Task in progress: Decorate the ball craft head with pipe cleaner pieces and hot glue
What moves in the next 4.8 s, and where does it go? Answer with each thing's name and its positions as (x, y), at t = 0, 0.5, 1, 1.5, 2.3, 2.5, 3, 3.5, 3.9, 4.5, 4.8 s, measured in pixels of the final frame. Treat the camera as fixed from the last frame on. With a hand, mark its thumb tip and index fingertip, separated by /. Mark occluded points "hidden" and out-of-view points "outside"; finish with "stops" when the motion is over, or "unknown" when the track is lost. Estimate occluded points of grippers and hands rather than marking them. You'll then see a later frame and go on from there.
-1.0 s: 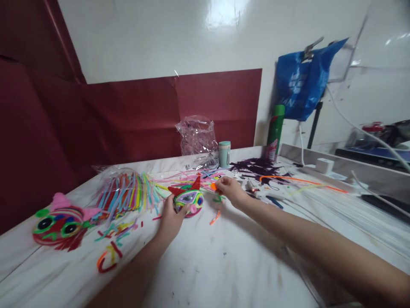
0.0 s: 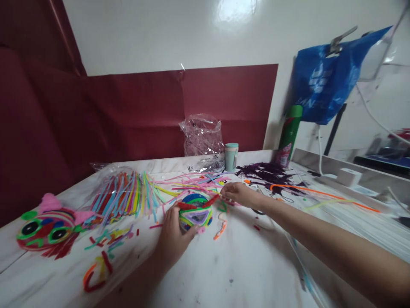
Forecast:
short orange pipe cleaner strip: (220, 230) (220, 230) (220, 230) (220, 230) (220, 230) (220, 230) (220, 230) (218, 225) (215, 244) (213, 248) (214, 254)
left hand: (195, 223)/(187, 210) (194, 223)/(186, 208) (195, 224)/(186, 210) (195, 224)/(186, 210) (194, 222)/(184, 209) (194, 222)/(184, 209) (191, 217)/(181, 204) (183, 211)/(168, 198) (213, 248)/(212, 244) (211, 252)/(209, 257) (214, 260)/(210, 263)
right hand: (223, 197)/(223, 197) (213, 217)/(210, 214) (212, 219)/(209, 213) (212, 220)/(208, 212) (210, 221)/(207, 212) (209, 221)/(206, 209) (220, 206)/(218, 208) (222, 225)/(224, 231) (214, 253)/(222, 254) (213, 256)/(227, 265) (214, 263)/(228, 274)

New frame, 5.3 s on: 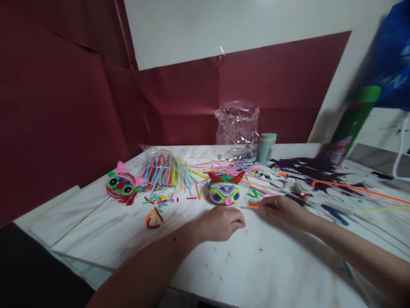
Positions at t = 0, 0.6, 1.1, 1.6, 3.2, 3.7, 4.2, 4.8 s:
short orange pipe cleaner strip: (253, 207) (269, 208) stops
left hand: (242, 224)/(239, 232) (181, 198)/(181, 205) (175, 194)/(172, 194) (172, 187)/(173, 190) unknown
right hand: (256, 208)/(258, 214) (266, 201)/(259, 199) (265, 203)/(259, 201) (270, 199)/(262, 196) (232, 190)/(237, 195) (231, 189)/(234, 195) (230, 190)/(231, 193) (231, 188)/(231, 179)

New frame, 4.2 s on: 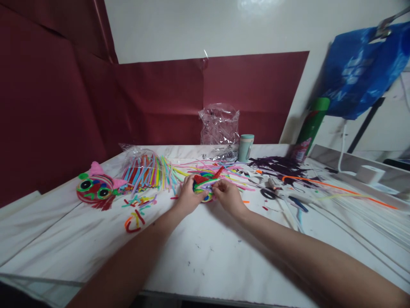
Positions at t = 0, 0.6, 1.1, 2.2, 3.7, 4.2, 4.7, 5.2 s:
white hot glue gun: (274, 186) (274, 186) (274, 186) (274, 186) (275, 184) (275, 188) (291, 175) (238, 177)
left hand: (206, 191)/(201, 178) (203, 192)/(197, 176) (207, 186)/(200, 177) (204, 183)/(196, 176) (209, 192)/(200, 180) (205, 189)/(197, 181) (205, 188)/(196, 181) (213, 193)/(198, 181)
right hand: (213, 188)/(214, 191) (214, 187)/(214, 178) (209, 189)/(212, 181) (209, 189)/(212, 183) (281, 188)/(278, 186) (290, 197)/(285, 195) (289, 179)/(281, 181) (233, 186)/(236, 186)

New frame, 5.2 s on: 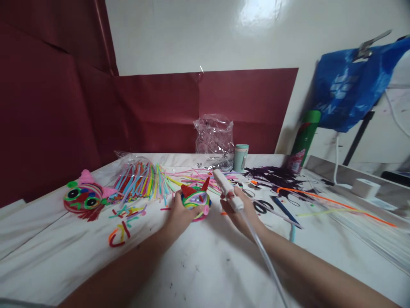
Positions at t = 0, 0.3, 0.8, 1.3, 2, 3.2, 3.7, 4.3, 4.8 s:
white hot glue gun: (228, 190) (208, 193) (229, 201) (231, 212) (228, 212) (229, 214) (229, 215) (230, 214) (240, 201)
left hand: (203, 206)/(189, 192) (201, 208)/(186, 190) (194, 201)/(181, 189) (197, 207)/(186, 188) (198, 210)/(187, 189) (199, 211)/(188, 189) (198, 210)/(188, 189) (199, 211)/(188, 189) (197, 204)/(186, 188)
right hand: (223, 199)/(226, 199) (208, 203)/(209, 202) (221, 209)/(225, 209) (225, 219)/(227, 225) (224, 220)/(225, 226) (226, 222)/(228, 228) (227, 224)/(227, 227) (227, 222)/(227, 225) (235, 206)/(229, 213)

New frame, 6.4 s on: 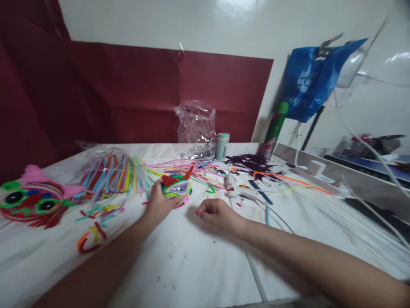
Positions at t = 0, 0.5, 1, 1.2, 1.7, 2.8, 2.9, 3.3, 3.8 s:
tiny red pipe cleaner piece: (198, 213) (189, 194) (188, 194) (189, 191) (186, 192) (187, 191) hidden hidden hidden
right hand: (200, 217)/(201, 220) (188, 195)/(192, 199) (187, 193)/(192, 197) (192, 193)/(189, 194) (189, 194)/(186, 195) (198, 194)/(187, 194) (201, 191)/(190, 189) (196, 195)/(184, 190) (192, 200)/(191, 191)

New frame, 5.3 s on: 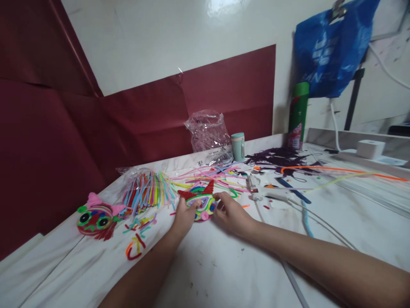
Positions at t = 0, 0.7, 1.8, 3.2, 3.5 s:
left hand: (199, 198)/(194, 191) (204, 201)/(196, 191) (212, 211)/(198, 190) (204, 200)/(196, 190) (205, 200)/(197, 191)

